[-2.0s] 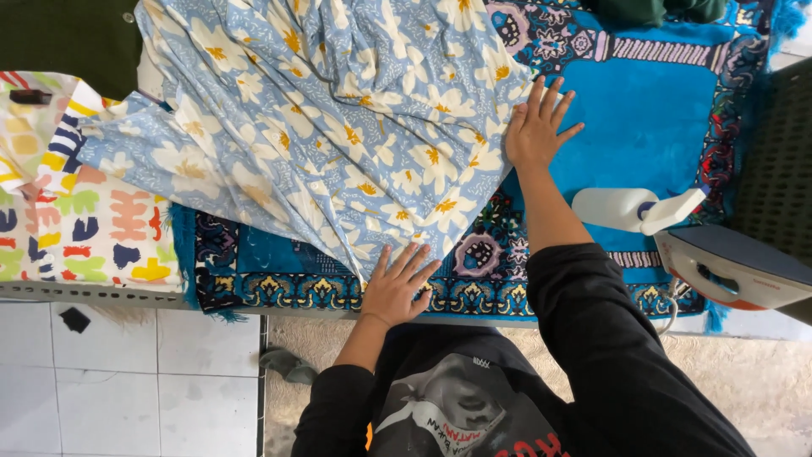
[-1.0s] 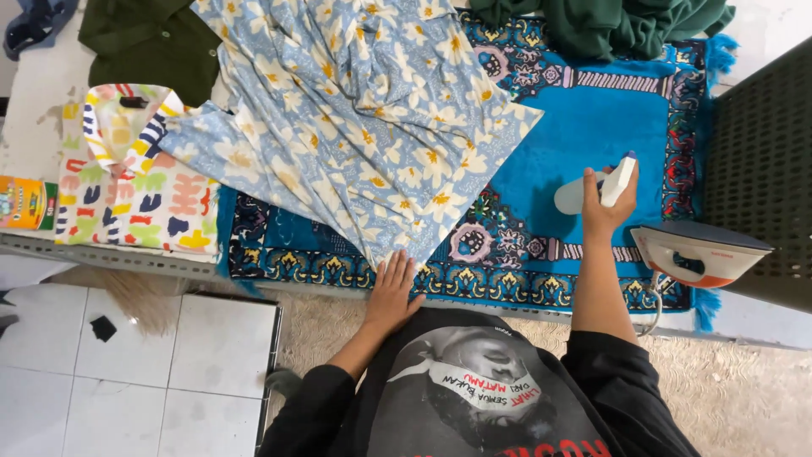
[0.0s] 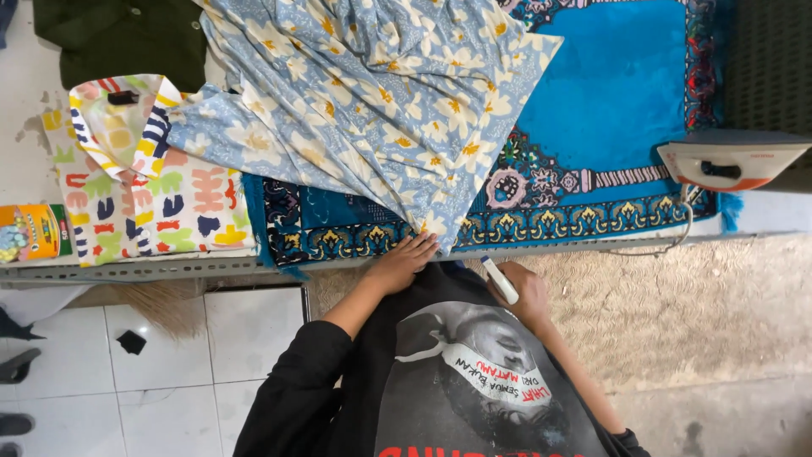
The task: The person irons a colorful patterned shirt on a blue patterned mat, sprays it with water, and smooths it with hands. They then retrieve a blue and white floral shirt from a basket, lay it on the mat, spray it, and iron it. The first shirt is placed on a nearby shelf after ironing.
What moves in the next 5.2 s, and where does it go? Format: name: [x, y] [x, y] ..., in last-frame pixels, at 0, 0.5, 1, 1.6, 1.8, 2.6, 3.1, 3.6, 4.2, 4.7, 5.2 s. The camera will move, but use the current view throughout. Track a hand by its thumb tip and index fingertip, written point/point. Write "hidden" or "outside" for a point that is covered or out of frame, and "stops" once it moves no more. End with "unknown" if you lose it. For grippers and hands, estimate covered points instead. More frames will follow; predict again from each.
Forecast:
white spray bottle: [504, 287] [496, 297] [495, 282] [507, 250] [516, 239] [501, 280] [488, 302] [504, 273] [531, 236] [518, 256] [597, 190]
left hand: [410, 274]/[438, 246] [409, 279]/[437, 249] [410, 274]/[435, 249] [414, 273]/[437, 249] [414, 275]/[438, 250] [413, 279]/[439, 250] [388, 253]/[397, 243] [388, 256]/[399, 244] [388, 252]/[396, 241] [413, 237]/[412, 220] [425, 224]/[400, 220]
right hand: [490, 281]/[493, 271] [488, 281]/[489, 279] [489, 269]/[493, 265] [508, 230]/[515, 226] [522, 216]/[527, 217] [490, 270]/[496, 264] [474, 299]/[483, 288] [504, 260]/[508, 255] [545, 215]/[552, 213] [505, 260]/[510, 246] [603, 179]/[636, 156]

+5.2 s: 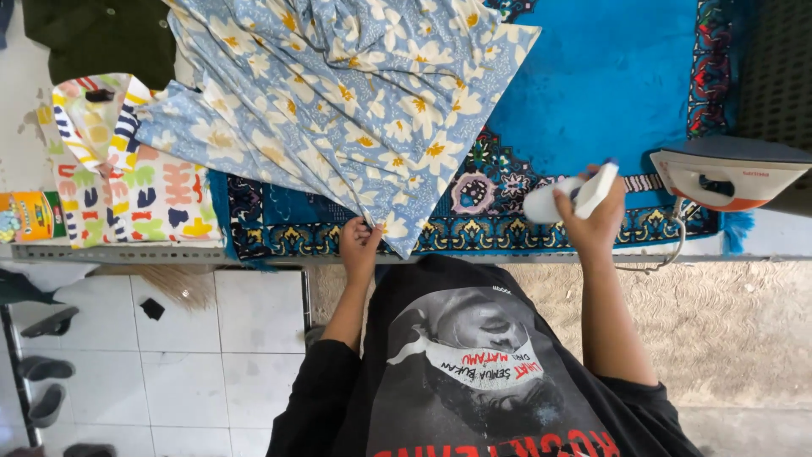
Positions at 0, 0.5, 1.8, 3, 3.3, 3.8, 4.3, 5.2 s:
white spray bottle: [562, 201] [637, 105] [621, 109] stops
white and orange clothes iron: [726, 178] [726, 178] [607, 233] [439, 150] [394, 215] [411, 189] [420, 180] [390, 220]
left hand: [381, 225]/[361, 219] [375, 227]/[360, 219] [375, 247]/[377, 218] [361, 238]/[374, 206] [359, 237]/[372, 207] [358, 237]/[370, 208] [358, 237]/[368, 211] [359, 240]/[364, 215]
right hand: [560, 191]/[594, 169] [647, 75]/[711, 70] [617, 239]/[630, 239] [446, 141]/[465, 141] [395, 221]/[418, 217] [410, 186]/[435, 186] [424, 175]/[443, 177] [392, 222]/[414, 220]

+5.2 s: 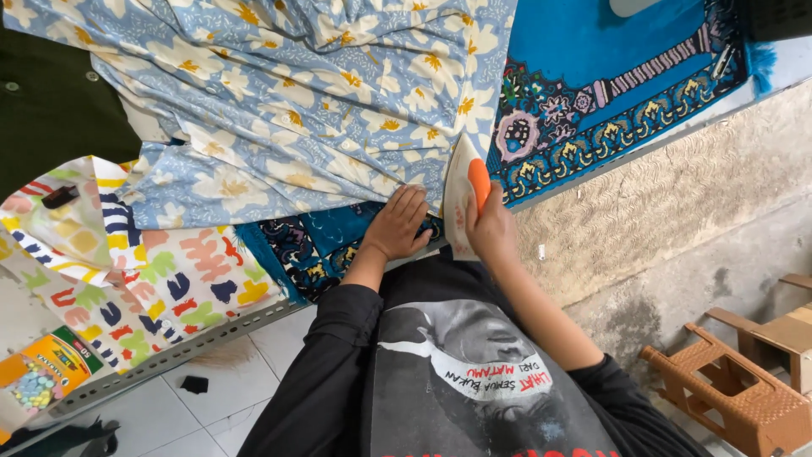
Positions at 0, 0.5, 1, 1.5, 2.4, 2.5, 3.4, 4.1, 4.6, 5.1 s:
white and orange clothes iron: [467, 197] [466, 203] [484, 164] [478, 161] outside outside outside outside [485, 126] [471, 218]
left hand: [434, 230]/[429, 203] [434, 230]/[432, 202] [432, 229]/[429, 204] [435, 231]/[441, 205] [430, 234]/[441, 204] [430, 234]/[441, 204] [428, 222]/[443, 196] [432, 233]/[442, 203] [431, 228]/[446, 209] [429, 238]/[436, 218]
right hand: [469, 198]/[487, 187] [467, 208]/[486, 197] [488, 174]/[503, 154] [485, 179]/[499, 161] outside outside outside outside [492, 138]/[509, 121] [480, 231]/[493, 215]

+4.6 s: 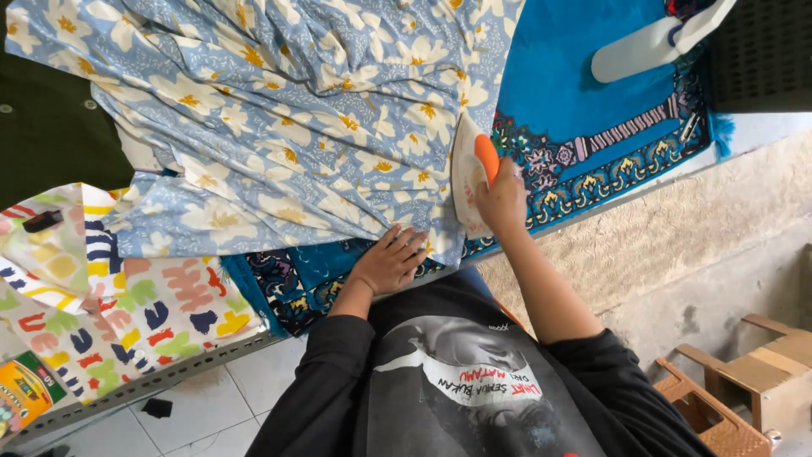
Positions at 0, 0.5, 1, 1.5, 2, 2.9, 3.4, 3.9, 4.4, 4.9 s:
white and orange clothes iron: [473, 174] [456, 258] [477, 184] [457, 222] [489, 148] [500, 87] [511, 59] [461, 245] [471, 197] [515, 51]
left hand: [417, 267]/[432, 249] [415, 277]/[422, 258] [410, 283]/[419, 257] [411, 279]/[419, 245] [407, 279]/[419, 243] [412, 283]/[422, 243] [414, 283]/[423, 243] [411, 277]/[421, 240] [408, 280]/[422, 241] [415, 285]/[423, 245]
right hand: [480, 186]/[496, 171] [464, 272]/[477, 257] [482, 189]/[498, 178] [460, 231]/[473, 222] [494, 142]/[503, 140] [506, 70]/[515, 68] [518, 42]/[527, 35] [468, 264]/[476, 251] [477, 211]/[485, 198] [520, 37]/[526, 31]

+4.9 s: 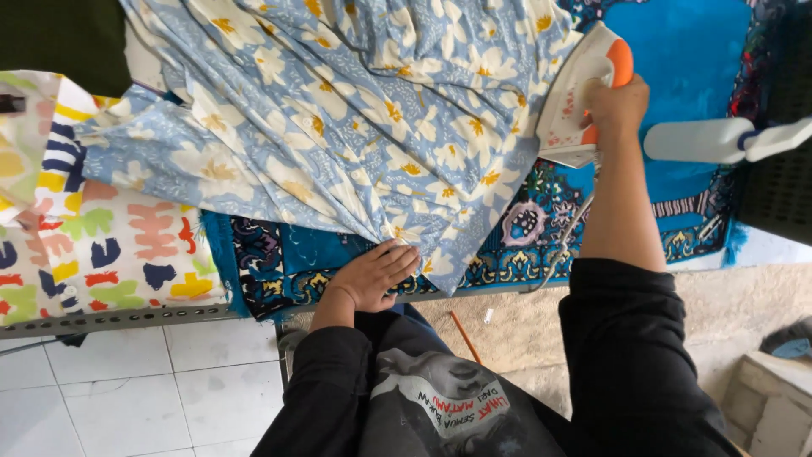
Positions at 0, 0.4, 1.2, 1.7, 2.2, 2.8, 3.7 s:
white and orange clothes iron: [584, 96] [569, 122] [509, 234] [555, 135] [464, 279] [599, 230] [720, 235]
left hand: [399, 299]/[422, 261] [400, 299]/[423, 258] [413, 304]/[432, 261] [424, 314]/[436, 289] [394, 326]/[382, 307] [469, 298]/[472, 269] [459, 293]/[459, 268]
right hand: [595, 85]/[601, 80] [579, 115]/[585, 109] [512, 242]/[524, 229] [571, 116]/[577, 111] [465, 279]/[472, 270] [599, 232]/[609, 229] [701, 239]/[715, 239]

